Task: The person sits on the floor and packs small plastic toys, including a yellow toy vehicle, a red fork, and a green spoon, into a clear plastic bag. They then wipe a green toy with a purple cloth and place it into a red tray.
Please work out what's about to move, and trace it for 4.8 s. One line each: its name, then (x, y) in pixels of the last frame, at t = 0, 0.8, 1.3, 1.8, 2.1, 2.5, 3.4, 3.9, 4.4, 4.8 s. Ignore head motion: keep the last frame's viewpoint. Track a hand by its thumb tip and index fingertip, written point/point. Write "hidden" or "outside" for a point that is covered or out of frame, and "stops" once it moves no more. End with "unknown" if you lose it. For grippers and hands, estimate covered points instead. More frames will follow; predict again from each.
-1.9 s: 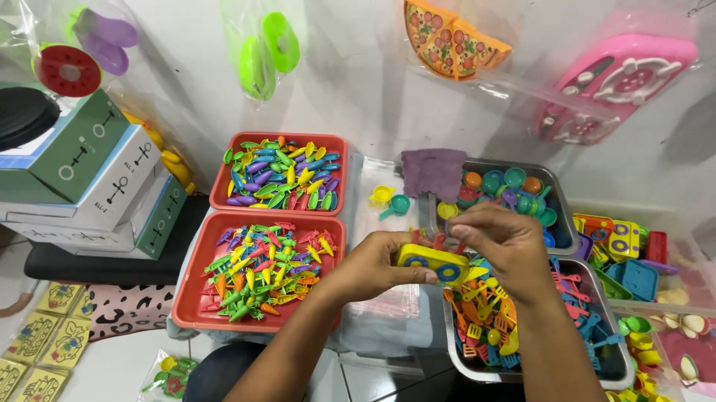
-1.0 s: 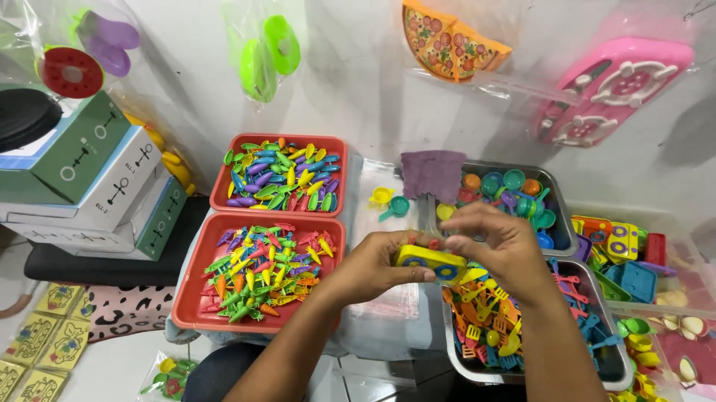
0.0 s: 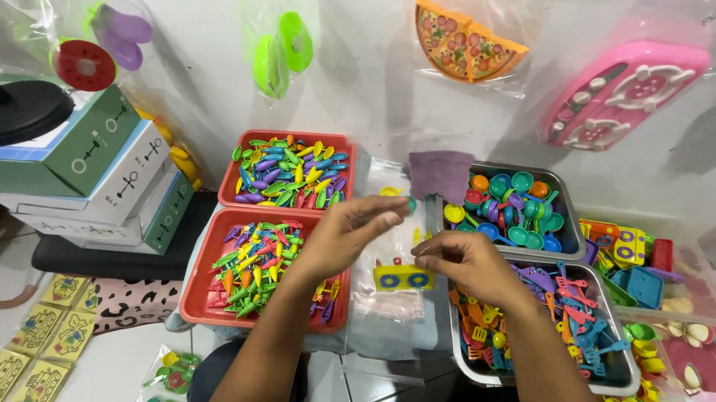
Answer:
clear plastic bag: (394, 218) (381, 218) (379, 217) (405, 201) (404, 207) (393, 202) (445, 216) (476, 214) (470, 218) (469, 201)
yellow toy stove with blue burners: (403, 278) (380, 269) (374, 277) hidden hidden hidden hidden (436, 263) (429, 263) (420, 263)
small yellow toy vegetable pieces: (421, 236) (417, 230) (429, 218) (423, 195) (398, 192) (388, 218) (430, 217) (443, 234) (436, 240) (433, 238)
left hand: (395, 220)/(408, 199) (382, 216)/(393, 202) (377, 205)/(384, 195) (396, 229)/(401, 220) (395, 237)/(402, 223) (395, 234)/(396, 231) (420, 260)/(423, 252) (429, 267)/(431, 255) stops
right hand: (423, 265)/(416, 256) (420, 237)/(418, 227) (427, 222)/(425, 219) (443, 197)/(436, 181) (413, 196)/(406, 184) (396, 209)/(389, 200) (439, 234)/(440, 209) (462, 228)/(458, 220) (456, 233)/(452, 226) (440, 248)/(438, 226)

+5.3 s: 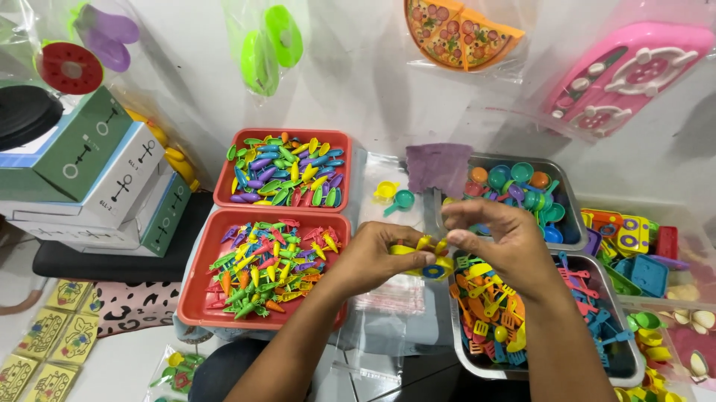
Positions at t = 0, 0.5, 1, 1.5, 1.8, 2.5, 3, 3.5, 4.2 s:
clear plastic bag: (481, 190) (493, 178) (486, 144) (481, 138) (476, 149) (467, 137) (454, 149) (421, 100) (421, 104)
yellow toy stove with blue burners: (426, 264) (426, 255) (431, 251) (431, 246) (430, 245) (430, 240) (430, 239) (380, 206) (393, 212)
small yellow toy vegetable pieces: (433, 245) (437, 242) (437, 234) (437, 238) (441, 240) (421, 232) hidden hidden hidden
small green toy vegetable pieces: hidden hidden hidden hidden hidden hidden hidden (428, 253) (464, 230)
left hand: (429, 264)/(431, 248) (428, 274)/(436, 242) (429, 263)/(436, 240) (433, 262)/(435, 243) (432, 257)/(436, 241) (431, 255)/(433, 238) (426, 240)/(433, 234) (384, 213)/(386, 206) (392, 222)/(392, 213)
right hand: (448, 238)/(443, 213) (447, 237)/(443, 231) (455, 235)/(452, 219) (455, 233)/(453, 214) (458, 225)/(457, 209) (448, 223)/(444, 215) (452, 218)/(443, 211) (437, 250)/(441, 241) (482, 248)/(480, 232)

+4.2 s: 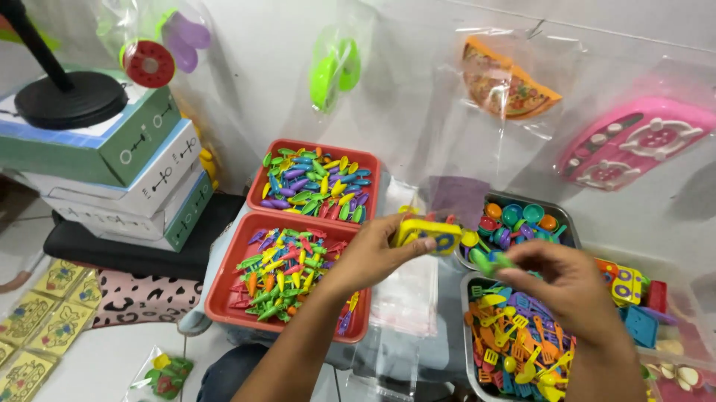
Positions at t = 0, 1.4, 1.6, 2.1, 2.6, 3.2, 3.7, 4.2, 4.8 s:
clear plastic bag: (470, 145) (459, 240) (456, 253) (449, 244) (452, 247) (480, 251) (473, 252) (481, 256) (495, 252)
yellow toy stove with blue burners: (430, 236) (428, 294) (427, 295) (415, 296) (418, 292) (447, 292) (456, 288) (451, 297) (449, 301)
small green toy vegetable pieces: (490, 261) (520, 242) (480, 224) (461, 247) (472, 234) (498, 249) (502, 248) (510, 249) (499, 260)
left hand: (430, 245)/(427, 236) (457, 258)/(462, 247) (459, 262)/(463, 251) (449, 260)/(456, 247) (449, 248)/(454, 239) (459, 276)/(459, 270) (461, 283)/(463, 270) (459, 278)/(460, 280) (460, 281)/(465, 276)
right hand: (506, 279)/(504, 265) (521, 263)/(547, 237) (483, 248)/(494, 224) (472, 245)/(452, 228) (473, 273)/(486, 210) (483, 266)/(485, 251) (495, 263)/(492, 252) (496, 256)/(488, 242) (512, 248)/(499, 236)

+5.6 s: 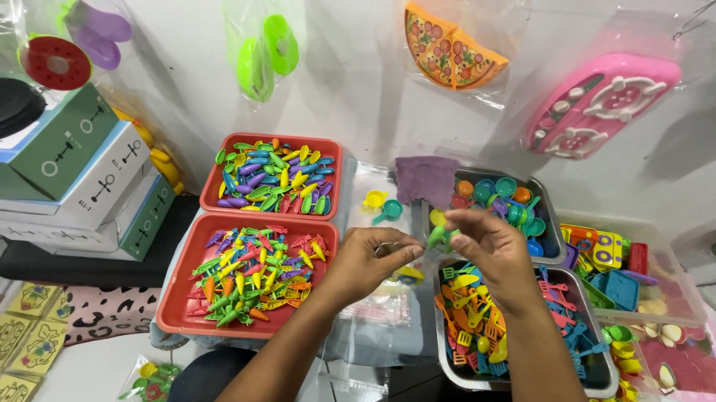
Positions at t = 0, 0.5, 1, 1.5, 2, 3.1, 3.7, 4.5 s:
clear plastic bag: (442, 218) (449, 230) (474, 195) (484, 195) (449, 220) (385, 232) (374, 227) (382, 218)
yellow toy stove with blue burners: (408, 274) (420, 266) (422, 270) (426, 269) (427, 274) (398, 287) (368, 273) (361, 282)
small green toy vegetable pieces: (441, 238) (459, 237) (431, 248) (436, 257) (436, 277) (399, 292) (371, 274) (358, 286)
yellow toy pot: (375, 200) (375, 200) (375, 200) (375, 200) (375, 200) (375, 200) (394, 197) (448, 188)
left hand: (418, 255)/(418, 246) (429, 286)/(430, 253) (420, 274)/(420, 253) (421, 286)/(429, 249) (426, 293)/(429, 249) (386, 209)/(402, 205) (381, 210)/(384, 201) (391, 225)/(396, 220)
right hand: (455, 237)/(447, 218) (484, 233)/(474, 227) (456, 246)/(448, 225) (454, 251)/(447, 248) (436, 265)/(436, 258) (409, 269)/(400, 263) (397, 193)/(397, 183) (462, 199)/(479, 185)

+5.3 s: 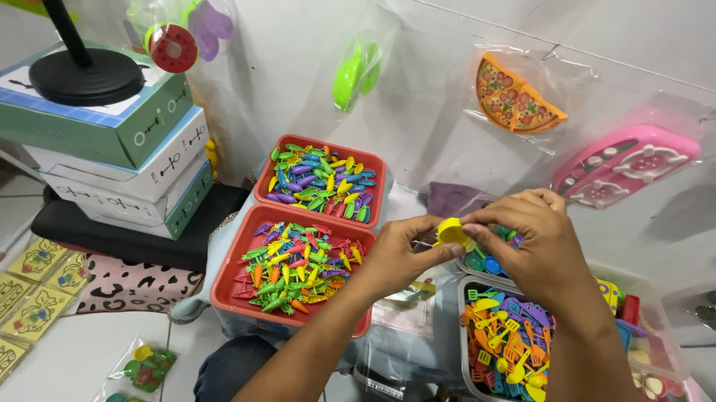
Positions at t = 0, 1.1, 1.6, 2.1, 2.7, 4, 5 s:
clear plastic bag: (431, 251) (477, 212) (475, 169) (473, 200) (475, 213) (498, 209) (485, 219)
yellow toy stove with blue burners: (414, 290) (435, 270) (419, 259) (421, 267) (422, 277) (458, 284) (447, 278)
small green toy vegetable pieces: hidden (429, 274) (415, 261) (414, 271) (416, 281) (455, 286) hidden
yellow toy pot: (452, 232) (423, 245) (403, 231) (409, 244) (414, 254) (456, 254) (455, 266)
teal toy frying pan: hidden hidden hidden (527, 185) (513, 209) (465, 271) (463, 280)
left hand: (458, 253)/(456, 238) (437, 269)/(442, 242) (422, 256)/(428, 221) (421, 265)/(429, 234) (421, 276)/(436, 244) (453, 271)/(458, 249) (458, 243)/(463, 234)
right hand: (467, 236)/(468, 226) (546, 188)/(535, 197) (426, 240)/(420, 231) (556, 194)/(585, 181) (541, 199)/(555, 184) (484, 266)/(488, 259) (494, 265)/(489, 254)

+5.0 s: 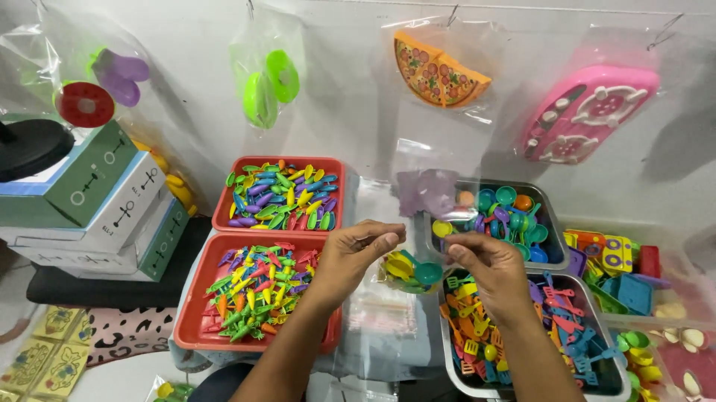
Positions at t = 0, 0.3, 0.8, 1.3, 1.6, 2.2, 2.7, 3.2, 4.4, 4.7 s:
clear plastic bag: (431, 207) (424, 237) (422, 242) (439, 256) (444, 246) (413, 214) (414, 217) (422, 221) (387, 310) (388, 307)
yellow toy stove with blue burners: (403, 276) (406, 266) (409, 265) (435, 299) (450, 293) (432, 246) (430, 247) (431, 254) (409, 309) (410, 302)
small yellow toy vegetable pieces: hidden hidden hidden hidden (431, 297) (393, 253) (392, 252) (397, 254) (383, 330) (385, 323)
small green toy vegetable pieces: hidden hidden hidden (435, 302) (448, 290) (424, 250) (425, 249) (424, 254) (403, 317) (405, 309)
yellow toy pot: (397, 265) (402, 258) (400, 257) (421, 272) (420, 258) (390, 229) (394, 223) (399, 226) (367, 306) (369, 298)
teal toy frying pan: (427, 272) (432, 266) (430, 261) (457, 283) (458, 259) (428, 220) (431, 216) (434, 222) (390, 288) (391, 280)
left hand: (398, 239)/(405, 227) (398, 239)/(398, 229) (395, 234)/(392, 231) (431, 287)/(407, 215) (429, 286)/(426, 256) (418, 270)/(410, 244) (417, 268)/(408, 242) (421, 272)/(410, 234) (384, 252)/(380, 245) (370, 232)/(371, 227)
right hand: (455, 251)/(448, 241) (459, 246)/(461, 234) (452, 245)/(457, 237) (480, 243)/(482, 243) (529, 237)/(491, 215) (434, 271)/(443, 240) (433, 267)/(440, 229) (438, 273)/(444, 250) (411, 331)/(398, 299) (414, 324)/(403, 294)

